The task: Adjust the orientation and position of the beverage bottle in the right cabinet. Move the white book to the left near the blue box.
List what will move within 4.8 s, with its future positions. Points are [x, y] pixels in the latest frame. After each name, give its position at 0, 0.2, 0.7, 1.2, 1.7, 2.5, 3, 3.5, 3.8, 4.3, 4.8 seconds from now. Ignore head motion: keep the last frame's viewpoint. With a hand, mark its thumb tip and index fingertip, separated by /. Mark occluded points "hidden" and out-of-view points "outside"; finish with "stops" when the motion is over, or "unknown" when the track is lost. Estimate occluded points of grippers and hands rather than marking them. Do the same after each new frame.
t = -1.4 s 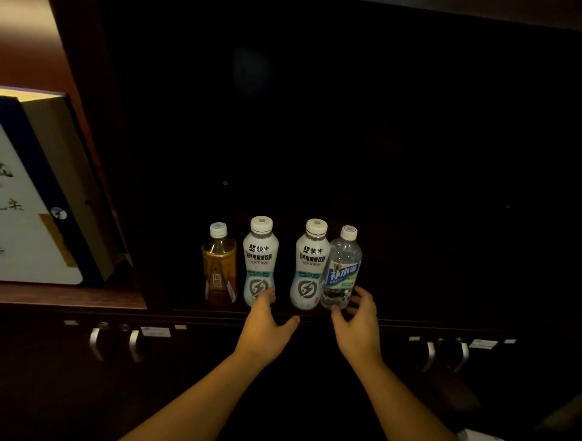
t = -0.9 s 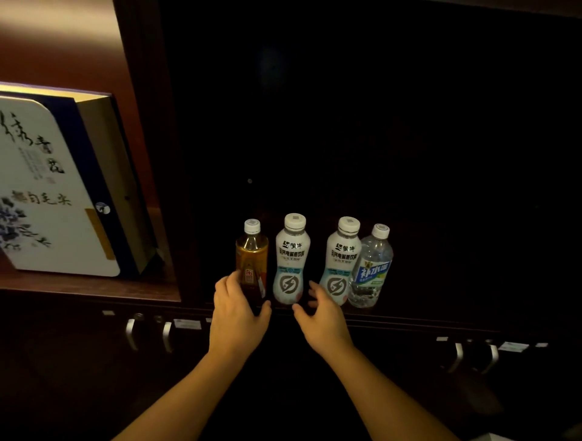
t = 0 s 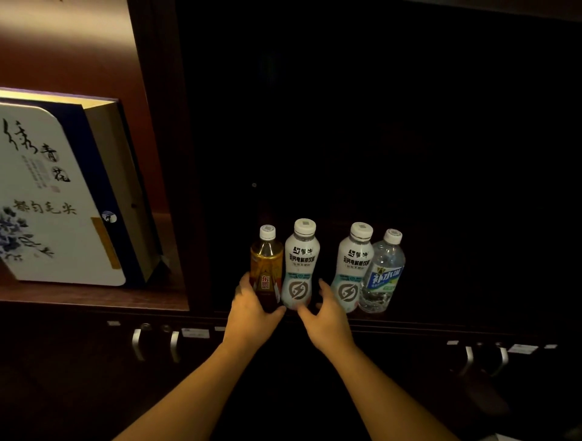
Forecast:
white drink bottle with teal band: [353, 267] [353, 267] [350, 268] [349, 267] [340, 265] [340, 265] [338, 270] stops
clear bottle with blue label: [384, 272] [384, 272] [384, 271] [382, 269] [371, 268] [371, 269] [367, 279] stops
left hand: [286, 309]/[250, 271] [297, 311]/[249, 266] [304, 307]/[252, 266] [310, 307]/[256, 268] [315, 305]/[260, 266] [311, 303]/[258, 267] [279, 311]/[259, 287] [174, 352]/[162, 344] [79, 341]/[64, 322] [2, 295]/outside [26, 270]/outside
right hand: [297, 302]/[318, 278] [323, 304]/[335, 292] [353, 304]/[397, 280] [349, 302]/[384, 276] [340, 299]/[375, 275] [345, 303]/[374, 273] [342, 303]/[360, 284] [213, 330]/[220, 331] [137, 326]/[144, 318] [91, 284]/[132, 256] [102, 262]/[146, 246]

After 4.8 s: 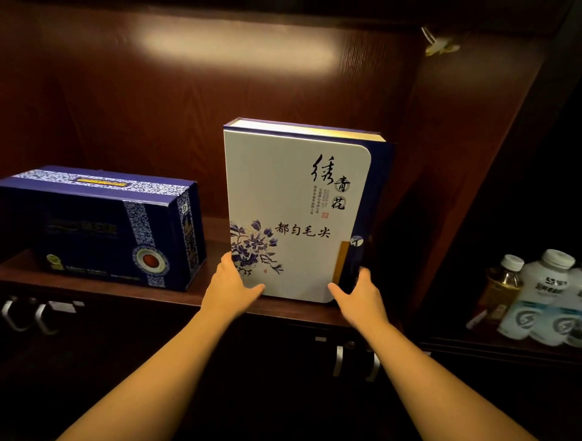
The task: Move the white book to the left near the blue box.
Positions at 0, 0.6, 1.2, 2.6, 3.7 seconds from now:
white book-shaped box with blue flowers: [300, 215] [294, 214] [264, 212] [251, 210] [249, 213]
left hand: [266, 286]/[230, 252] [260, 281]/[227, 254] [225, 277]/[198, 254] [185, 235]/[180, 190] [178, 235]/[176, 185]
right hand: [332, 283]/[359, 268] [328, 277]/[346, 271] [300, 274]/[313, 265] [279, 268]/[301, 253] [279, 271]/[302, 259]

